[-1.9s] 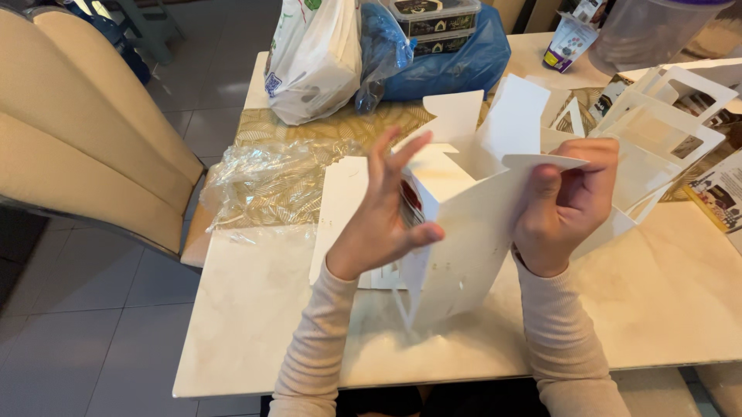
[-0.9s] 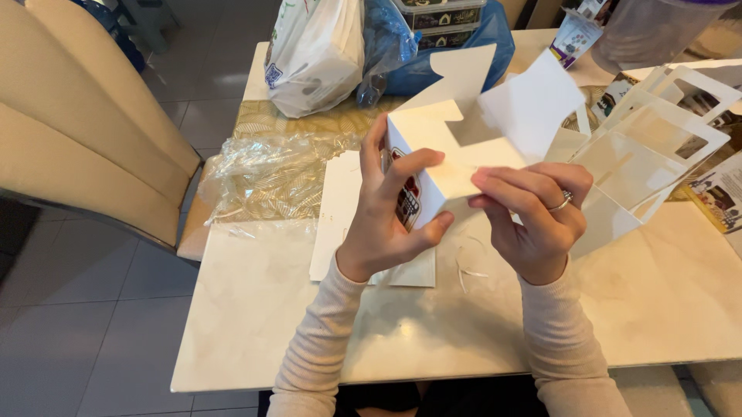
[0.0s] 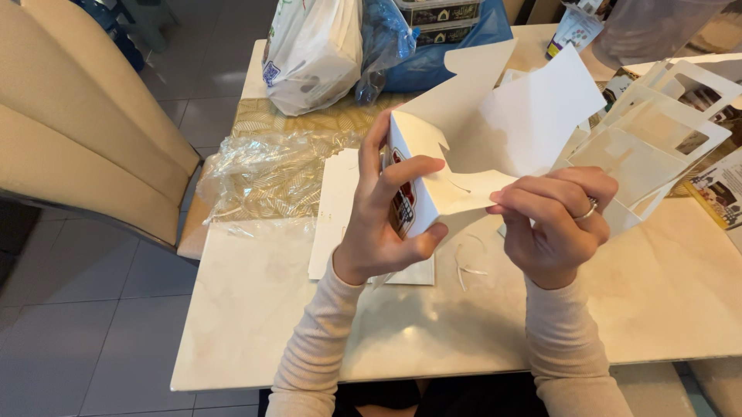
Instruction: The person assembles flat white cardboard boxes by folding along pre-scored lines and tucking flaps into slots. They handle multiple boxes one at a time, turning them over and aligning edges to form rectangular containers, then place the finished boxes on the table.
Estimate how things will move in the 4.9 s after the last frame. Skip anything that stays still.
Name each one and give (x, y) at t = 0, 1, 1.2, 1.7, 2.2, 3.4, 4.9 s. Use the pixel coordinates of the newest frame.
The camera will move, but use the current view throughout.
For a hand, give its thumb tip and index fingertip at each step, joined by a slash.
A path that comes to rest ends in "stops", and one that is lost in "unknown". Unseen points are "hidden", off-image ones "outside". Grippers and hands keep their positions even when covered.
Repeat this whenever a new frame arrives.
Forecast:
white cardboard box with printed label and handles: (475, 168) (463, 175) (456, 171) (454, 170) (447, 168) (428, 215) (453, 200)
left hand: (442, 231)/(430, 168) (446, 243)/(471, 181) (443, 237)/(458, 177) (441, 237)/(458, 179) (441, 237)/(454, 179) (373, 159)/(413, 157) (422, 265)/(419, 151)
right hand: (484, 188)/(498, 191) (506, 183)/(519, 159) (504, 178)/(519, 170) (498, 186)/(511, 176) (508, 176)/(502, 154) (466, 191)/(476, 176) (505, 206)/(516, 183)

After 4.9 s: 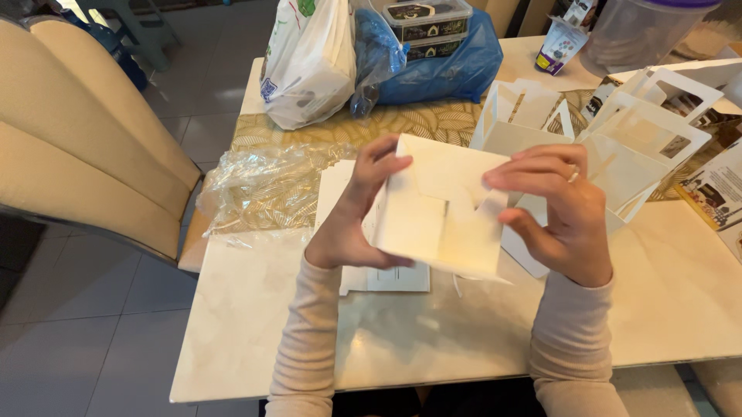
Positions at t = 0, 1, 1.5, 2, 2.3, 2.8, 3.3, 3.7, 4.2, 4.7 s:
white cardboard box with printed label and handles: (441, 206) (438, 201) (436, 206) (436, 203) (432, 176) (438, 193) (432, 198) (433, 191) stops
left hand: (413, 270)/(406, 160) (431, 267)/(425, 175) (427, 270)/(422, 177) (432, 269)/(426, 176) (437, 230)/(397, 137) (449, 216)/(430, 159) (452, 213)/(429, 156) (438, 204)/(415, 163) (423, 200)/(406, 158) (413, 198)/(399, 153)
right hand: (491, 211)/(500, 188) (486, 205)/(481, 193) (483, 213)/(487, 193) (464, 217)/(477, 198) (490, 200)/(497, 187) (475, 159)/(487, 153) (448, 187)/(450, 189) (453, 184)/(464, 184) (485, 166)/(502, 170) (475, 168)/(490, 172)

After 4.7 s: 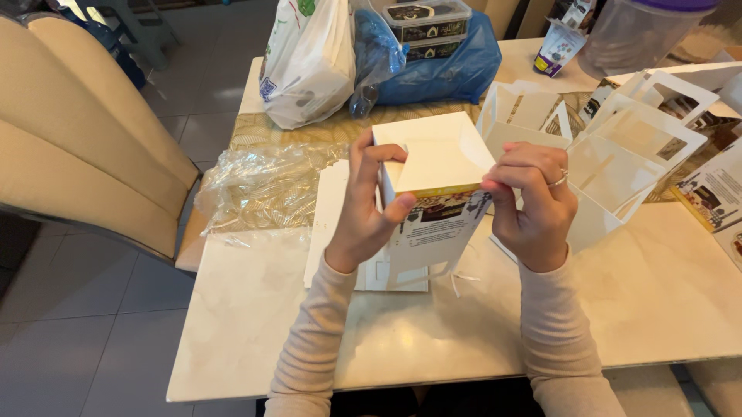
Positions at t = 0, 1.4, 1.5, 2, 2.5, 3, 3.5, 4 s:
white cardboard box with printed label and handles: (431, 188) (443, 204) (442, 204) (435, 205) (420, 175) (420, 162) stops
left hand: (416, 198)/(401, 153) (447, 263)/(460, 188) (450, 262)/(461, 187) (453, 270)/(471, 191) (411, 234)/(397, 141) (419, 236)/(413, 162) (417, 236)/(417, 169) (420, 238)/(427, 175)
right hand: (477, 169)/(492, 173) (483, 179)/(487, 173) (478, 184)/(486, 175) (488, 185)/(497, 179) (533, 183)/(519, 170) (471, 180)/(482, 168) (459, 185)/(471, 179) (464, 180)/(479, 175)

